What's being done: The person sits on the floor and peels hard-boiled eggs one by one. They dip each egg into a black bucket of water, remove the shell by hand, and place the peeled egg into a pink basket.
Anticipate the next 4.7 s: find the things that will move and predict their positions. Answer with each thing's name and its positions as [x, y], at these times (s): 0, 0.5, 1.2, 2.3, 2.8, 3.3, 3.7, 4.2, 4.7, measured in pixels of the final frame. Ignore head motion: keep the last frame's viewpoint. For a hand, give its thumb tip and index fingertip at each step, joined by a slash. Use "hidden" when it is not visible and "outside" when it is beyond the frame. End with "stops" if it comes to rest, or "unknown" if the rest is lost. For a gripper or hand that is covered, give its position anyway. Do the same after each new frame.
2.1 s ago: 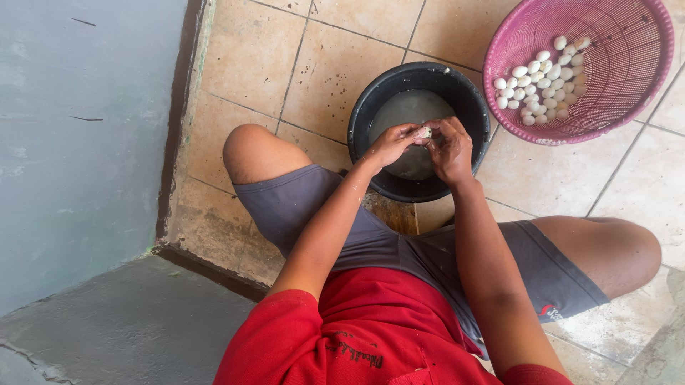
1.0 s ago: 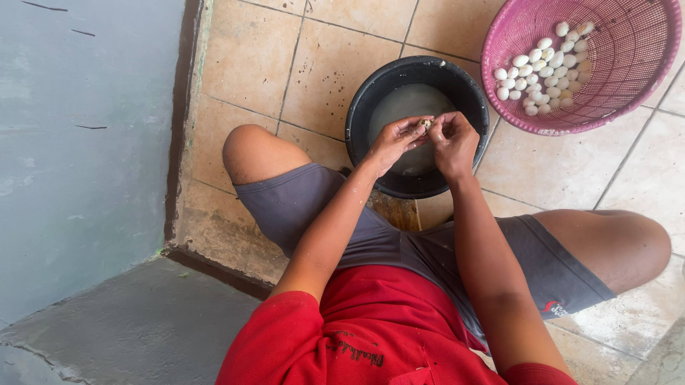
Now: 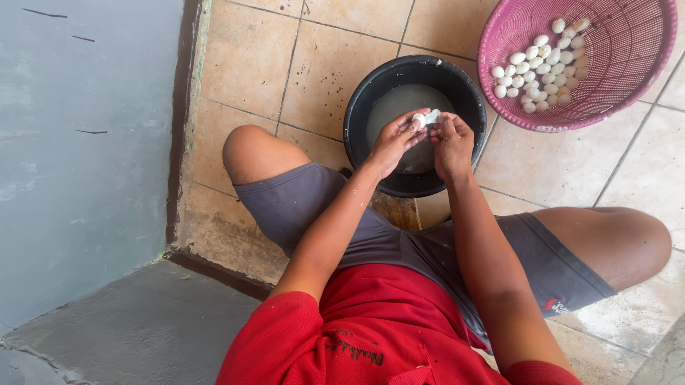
small quail egg: [418, 121] [407, 111] [422, 117] [420, 116] [424, 122] [447, 123] [465, 124] [485, 124] hidden
left hand: [417, 122]/[427, 112] [405, 115]/[408, 104] [420, 124]/[421, 113] [413, 114]/[425, 109] [420, 119]/[431, 116] [403, 135]/[401, 145] [392, 157]/[395, 154] [490, 98]/[506, 102] [410, 133]/[412, 125]
right hand: [445, 114]/[439, 119] [440, 117]/[443, 115] [431, 120]/[430, 121] [441, 116]/[441, 113] [437, 116]/[442, 120] [427, 147]/[431, 129] [421, 173]/[422, 171] [414, 158]/[418, 152] [415, 161]/[419, 162]

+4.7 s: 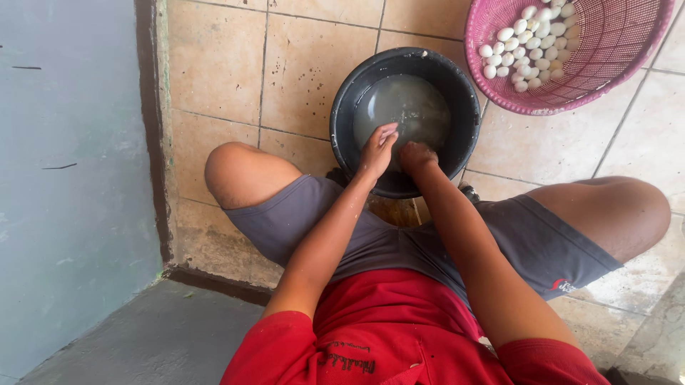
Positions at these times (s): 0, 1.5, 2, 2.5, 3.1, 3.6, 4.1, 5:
small quail egg: hidden [417, 117] [424, 122] [428, 126] [435, 125] [430, 113] [431, 119] [419, 111]
left hand: [398, 130]/[399, 121] [417, 121]/[418, 105] [421, 124]/[427, 111] [425, 130]/[432, 118] [433, 131]/[439, 113] [419, 114]/[430, 99] [429, 125]/[428, 110] [413, 117]/[416, 98]
right hand: [406, 154]/[410, 155] [429, 126]/[431, 120] [435, 126]/[440, 122] [439, 126]/[444, 124] [445, 118]/[449, 121] [451, 109]/[450, 107] [439, 125]/[446, 127] [430, 122]/[433, 116]

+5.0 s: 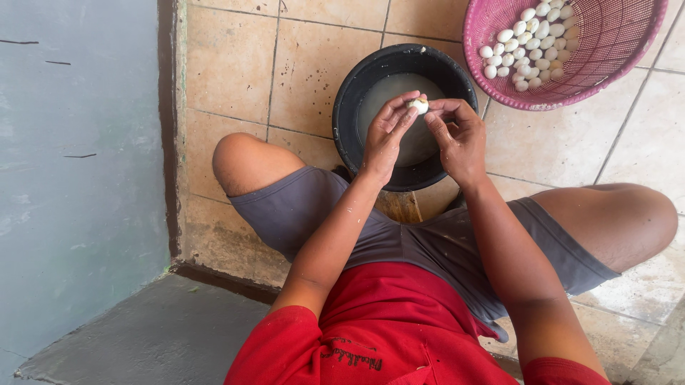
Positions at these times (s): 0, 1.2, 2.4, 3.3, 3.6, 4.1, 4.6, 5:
small quail egg: [418, 106] [421, 114] [427, 123] [414, 107] [419, 112] hidden hidden hidden
left hand: [413, 112]/[416, 93] [419, 115]/[420, 113] [427, 125]/[428, 120] [406, 110]/[417, 96] [412, 113]/[422, 100] [391, 124]/[395, 137] [397, 134]/[408, 122] [449, 69]/[454, 49]
right hand: [430, 116]/[433, 110] [433, 116]/[438, 115] [440, 115]/[442, 115] [433, 115]/[436, 109] [433, 118]/[438, 113] [418, 140]/[418, 125] [412, 161]/[418, 150] [411, 160]/[420, 147]

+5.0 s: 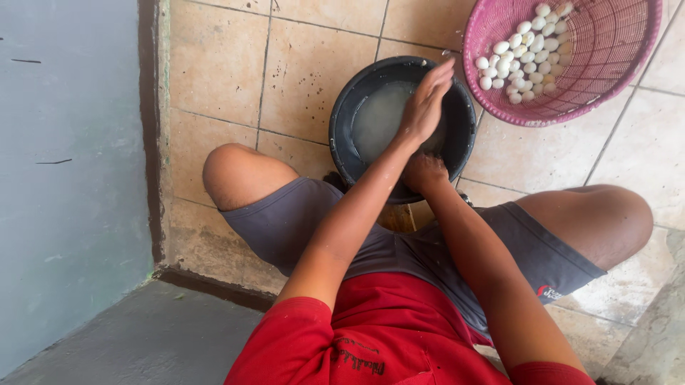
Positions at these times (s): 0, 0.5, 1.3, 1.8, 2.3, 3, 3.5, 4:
left hand: [445, 82]/[449, 63] [391, 170]/[392, 165] [400, 142]/[399, 145] [412, 130]/[417, 135] [419, 126]/[418, 119] [423, 127]/[430, 114] [423, 132]/[430, 118] [431, 129]/[437, 110]
right hand: [405, 169]/[413, 156] [415, 173]/[413, 166] [403, 153]/[405, 139] [415, 145]/[415, 124] [426, 139]/[423, 123] [432, 132]/[439, 126] [434, 132]/[438, 128] [441, 124]/[438, 128]

